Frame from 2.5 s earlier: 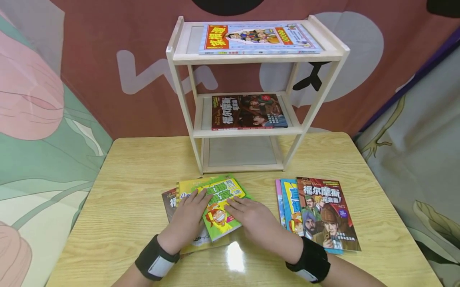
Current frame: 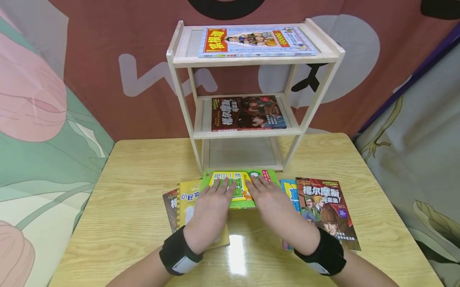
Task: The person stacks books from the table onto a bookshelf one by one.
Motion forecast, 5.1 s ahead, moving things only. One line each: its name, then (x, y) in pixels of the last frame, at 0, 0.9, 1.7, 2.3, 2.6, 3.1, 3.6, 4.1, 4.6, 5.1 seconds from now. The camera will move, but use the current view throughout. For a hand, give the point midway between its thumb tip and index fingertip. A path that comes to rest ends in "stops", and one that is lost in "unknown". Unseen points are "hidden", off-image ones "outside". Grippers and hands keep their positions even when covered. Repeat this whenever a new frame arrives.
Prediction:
green and yellow book: (239, 188) (249, 163) (249, 136) (248, 138) (247, 134) (248, 126) (248, 118) (248, 112) stops
left hand: (230, 193) (237, 168) (238, 139) (241, 154) (236, 152) (233, 142) (232, 131) (229, 125) stops
right hand: (255, 191) (267, 166) (263, 137) (263, 152) (266, 149) (266, 138) (267, 128) (267, 122) stops

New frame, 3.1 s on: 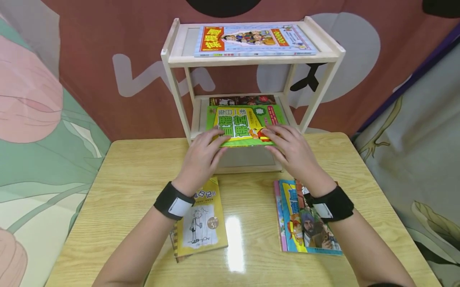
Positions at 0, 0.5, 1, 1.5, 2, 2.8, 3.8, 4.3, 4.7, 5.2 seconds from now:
green and yellow book: (246, 126) (245, 118) (245, 112) stops
left hand: (231, 142) (230, 132) (227, 125) (227, 124) (230, 125) (210, 180) (191, 208) (190, 208) (188, 213) (192, 213)
right hand: (265, 139) (266, 129) (265, 122) (264, 121) (265, 121) (234, 176) (202, 244) (203, 239) (211, 238) (219, 231)

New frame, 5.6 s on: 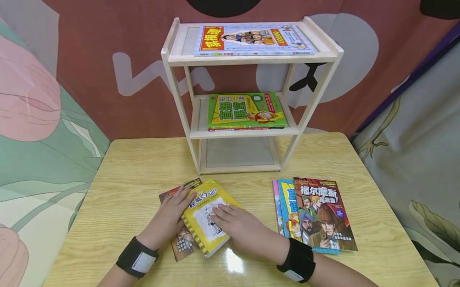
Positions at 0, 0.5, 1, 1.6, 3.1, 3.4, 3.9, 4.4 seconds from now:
yellow diary book: (211, 218) (216, 219) (224, 210) (226, 193) (246, 159) (247, 136) (247, 121) (247, 125)
left hand: (192, 207) (200, 212) (198, 206) (205, 193) (231, 162) (232, 139) (234, 123) (236, 139)
right hand: (221, 227) (228, 222) (238, 212) (242, 206) (269, 163) (268, 137) (268, 124) (261, 138)

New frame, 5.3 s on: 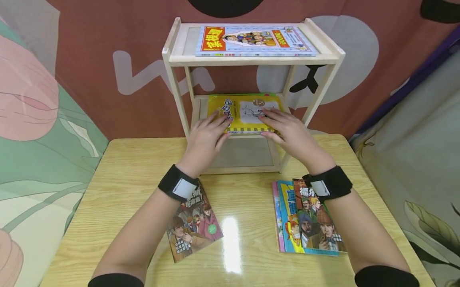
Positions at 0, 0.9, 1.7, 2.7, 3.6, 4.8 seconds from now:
dark red detective comic book: (193, 222) (193, 222) (193, 222) (193, 222) (190, 221) (225, 207)
left hand: (234, 127) (232, 119) (231, 126) (187, 190) (181, 206) (207, 224)
right hand: (262, 126) (259, 119) (257, 122) (215, 195) (202, 242) (235, 220)

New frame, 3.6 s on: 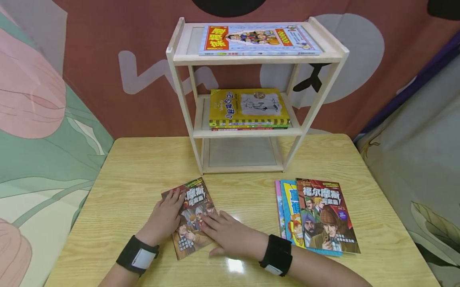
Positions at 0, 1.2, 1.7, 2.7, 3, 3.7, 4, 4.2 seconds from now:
dark red detective comic book: (193, 218) (228, 205) (228, 205) (227, 203) (228, 202) (236, 174) (243, 164) (248, 153)
left hand: (184, 205) (210, 222) (213, 222) (211, 208) (213, 204) (221, 177) (226, 166) (231, 158)
right hand: (205, 240) (238, 219) (240, 215) (240, 216) (249, 204) (264, 173) (275, 164) (283, 153)

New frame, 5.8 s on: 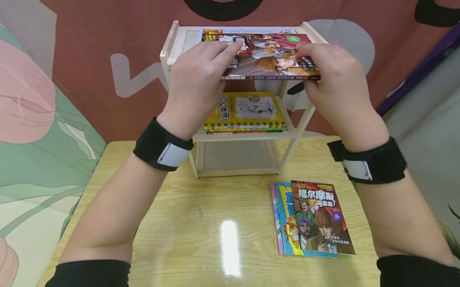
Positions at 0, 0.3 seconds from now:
left hand: (237, 49) (239, 58)
right hand: (302, 60) (296, 71)

